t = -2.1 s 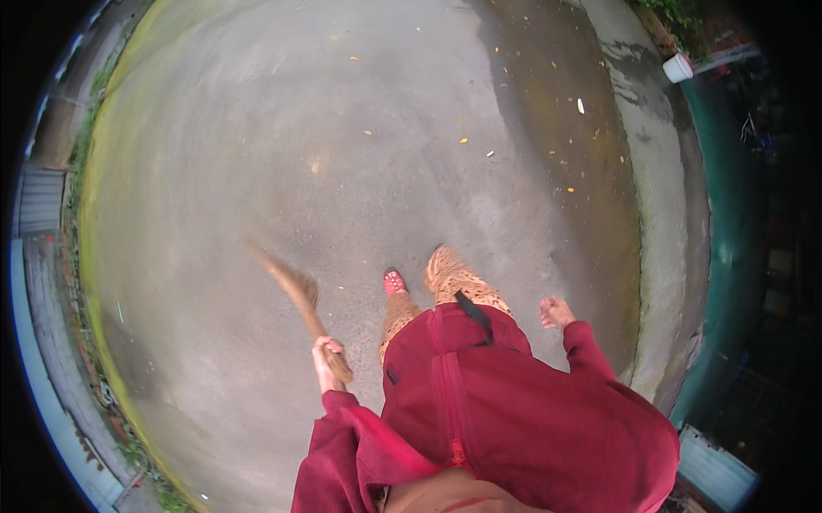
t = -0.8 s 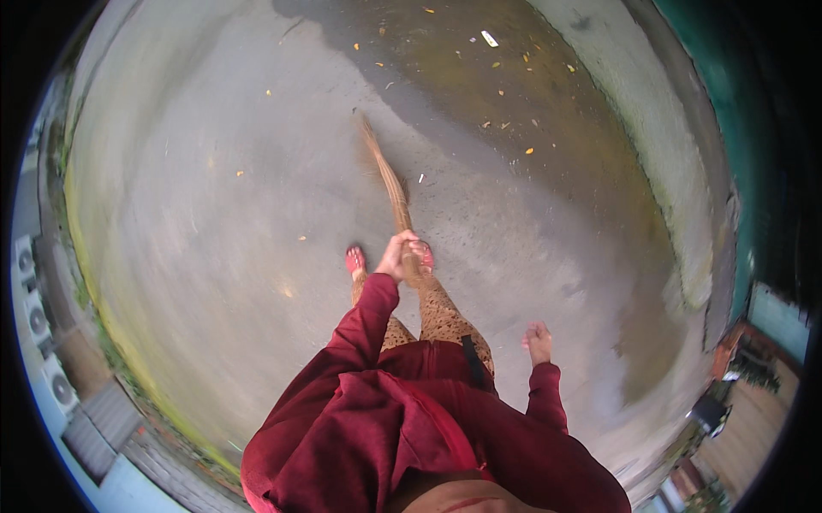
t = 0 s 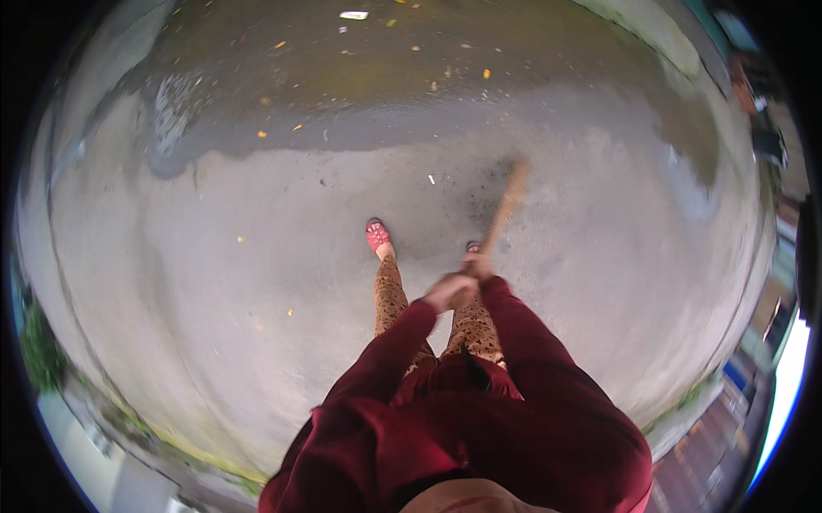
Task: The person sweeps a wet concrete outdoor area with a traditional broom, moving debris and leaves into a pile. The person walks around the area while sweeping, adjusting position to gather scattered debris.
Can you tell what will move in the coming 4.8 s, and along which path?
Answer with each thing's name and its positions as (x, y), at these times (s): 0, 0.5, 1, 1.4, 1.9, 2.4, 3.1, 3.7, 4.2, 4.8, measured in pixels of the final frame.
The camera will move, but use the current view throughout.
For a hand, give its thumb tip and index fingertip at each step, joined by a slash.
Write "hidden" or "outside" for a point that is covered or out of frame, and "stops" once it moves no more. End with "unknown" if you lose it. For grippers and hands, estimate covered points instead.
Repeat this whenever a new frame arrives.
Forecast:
straw hand broom: (500, 221) (319, 160) (609, 252) (448, 143) (565, 110) (593, 155) (587, 74) (503, 61) outside (588, 17)
left hand: (469, 286)/(470, 291) (360, 292)/(349, 270) (378, 274)/(378, 251) (322, 362)/(317, 348) (344, 281)/(342, 264) (346, 336)/(341, 323) (361, 212)/(347, 224) (299, 204)/(295, 193) (304, 147)/(305, 148) (376, 66)/(376, 70)
right hand: (460, 266)/(461, 269) (324, 251)/(330, 255) (581, 251)/(578, 252) (416, 219)/(429, 210) (548, 204)/(545, 195) (553, 171)/(548, 174) (571, 165)/(570, 164) (453, 101)/(456, 109) (501, 18)/(494, 23) (561, 28)/(561, 27)

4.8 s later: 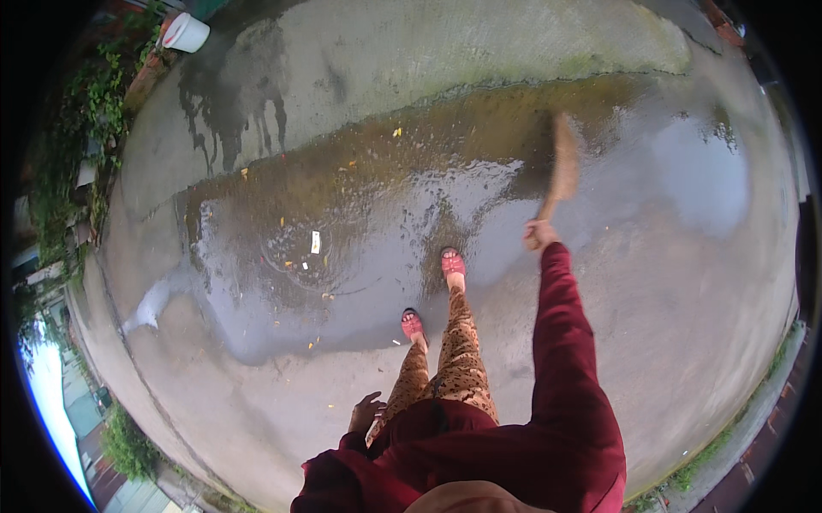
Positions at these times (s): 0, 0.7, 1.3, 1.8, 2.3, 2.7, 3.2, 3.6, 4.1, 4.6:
straw hand broom: (556, 186) (431, 166) (453, 154) (364, 167) (382, 173) (270, 241) (356, 281) (247, 314) (303, 248) (228, 283)
left hand: (378, 403)/(379, 394) (371, 365)/(372, 355) (385, 389)/(384, 380) (368, 331)/(368, 323) (337, 375)/(340, 369) (315, 265)/(332, 262) (389, 300)/(394, 307) (276, 326)/(274, 321) (334, 255)/(342, 247) (252, 278)/(252, 280)
right hand: (527, 225)/(527, 226) (497, 282)/(501, 278) (445, 235)/(448, 236) (468, 256)/(469, 247) (394, 246)/(398, 248) (329, 280)/(335, 279) (358, 343)/(361, 346) (274, 358)/(277, 357) (304, 296)/(309, 299) (249, 309)/(252, 309)

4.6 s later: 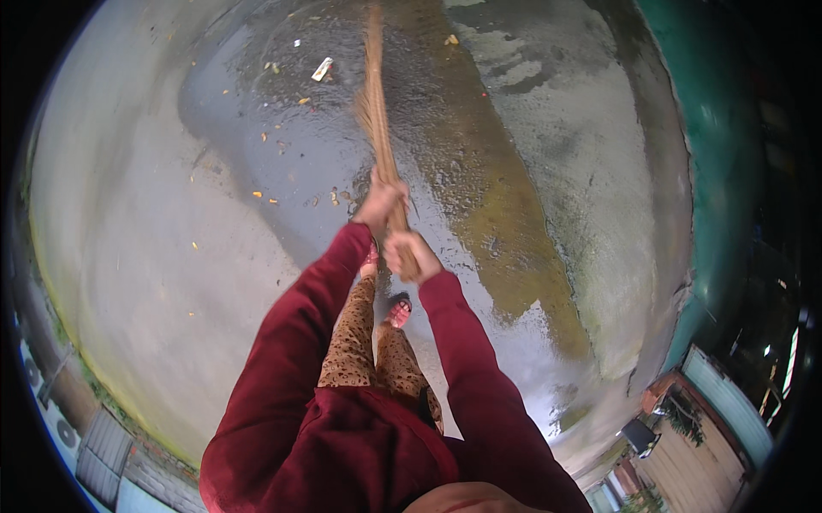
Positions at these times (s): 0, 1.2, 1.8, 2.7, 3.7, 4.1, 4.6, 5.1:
straw hand broom: (383, 147) (481, 47) (419, 29) (535, 43) (547, 25) outside outside outside
left hand: (406, 189)/(384, 167) (503, 103)/(474, 84) (413, 69)/(413, 73) (550, 91)/(541, 86) (562, 57)/(559, 62) outside (587, 8)/(579, 11) outside
right hand: (392, 239)/(398, 248) (516, 145)/(516, 153) (392, 74)/(392, 79) (521, 102)/(526, 107) (538, 34)/(544, 39) outside outside/(578, 2) outside

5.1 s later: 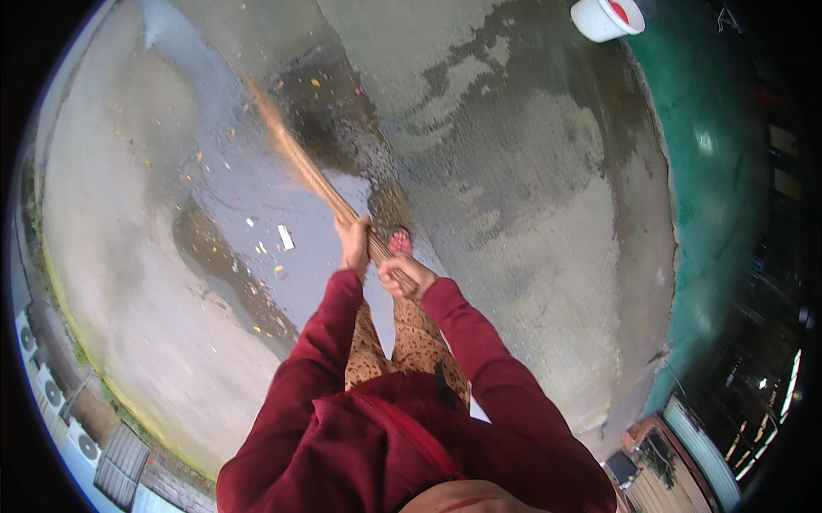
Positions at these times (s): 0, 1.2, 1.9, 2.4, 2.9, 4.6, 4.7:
straw hand broom: (324, 189) (276, 125) (239, 118) (258, 282) (213, 165) (264, 307) (255, 293)
left hand: (368, 222)/(355, 213) (308, 162)/(301, 157) (274, 127)/(275, 125) (293, 239)/(298, 243) (236, 121)/(251, 133) (279, 269)/(284, 269) (269, 251)/(277, 252)
right hand: (382, 271)/(389, 275) (285, 211)/(290, 213) (256, 163)/(261, 164) (292, 226)/(295, 218) (232, 126)/(232, 122) (275, 279)/(276, 274) (263, 264)/(264, 258)

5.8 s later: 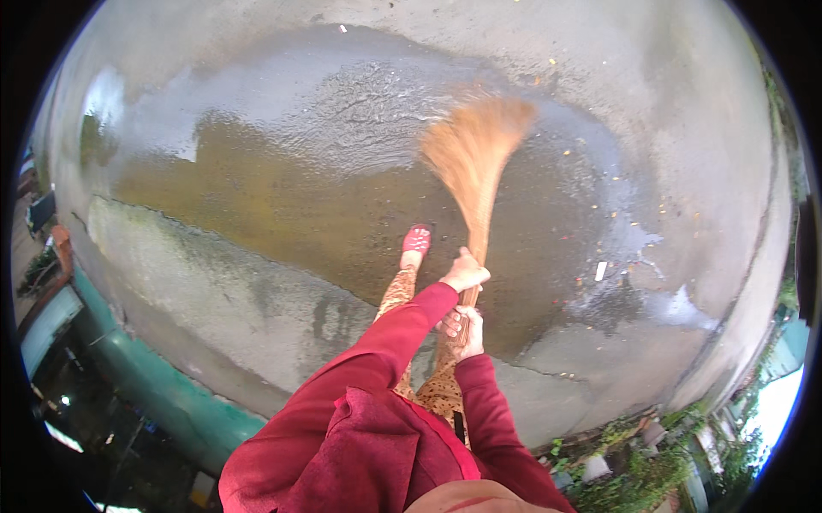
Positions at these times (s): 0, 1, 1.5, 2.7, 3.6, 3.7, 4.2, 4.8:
straw hand broom: (478, 208) (421, 139) (588, 175) (563, 53) (539, 27) (588, 71) (655, 129) (673, 210)
left hand: (482, 271)/(470, 261) (452, 187)/(445, 189) (562, 230)/(553, 220) (534, 80)/(532, 75) (541, 66)/(522, 42) (579, 109)/(569, 79) (646, 148)/(632, 127) (666, 223)/(659, 219)
right hand: (459, 303)/(460, 309) (452, 219)/(459, 226) (522, 235)/(521, 243) (581, 178)/(581, 178) (625, 356)/(623, 357) (616, 362)/(612, 366) (589, 361)/(587, 363) (542, 368)/(539, 368)

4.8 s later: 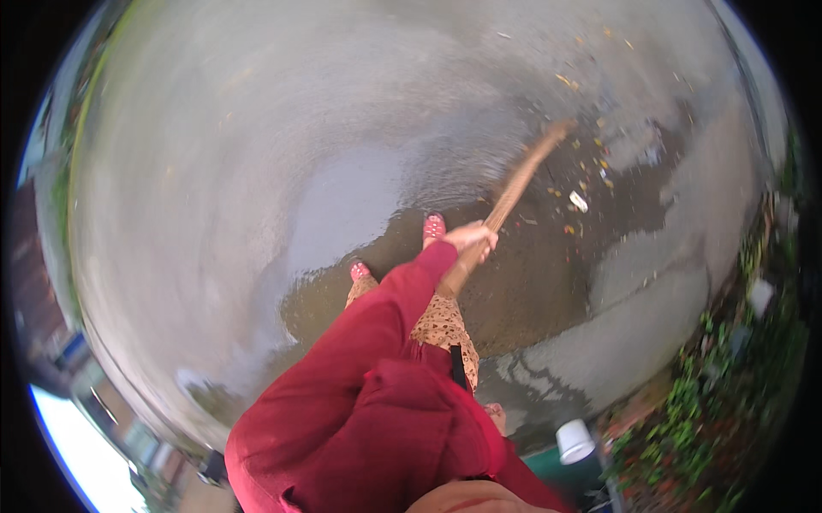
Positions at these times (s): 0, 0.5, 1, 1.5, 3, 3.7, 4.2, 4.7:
straw hand broom: (501, 209) (236, 248) (166, 259) (222, 129) outside outside outside outside
left hand: (493, 247)/(492, 239) (263, 294)/(265, 283) (179, 252)/(179, 254) (235, 168)/(230, 162) outside (266, 7)/(262, 12) outside (422, 5)/(420, 7)
right hand: (489, 406)/(490, 406) (541, 290)/(541, 288) (375, 253)/(381, 252) (279, 243)/(285, 245) (472, 208)/(471, 211) outside/(353, 2) (403, 76)/(405, 81) (465, 174)/(463, 174)

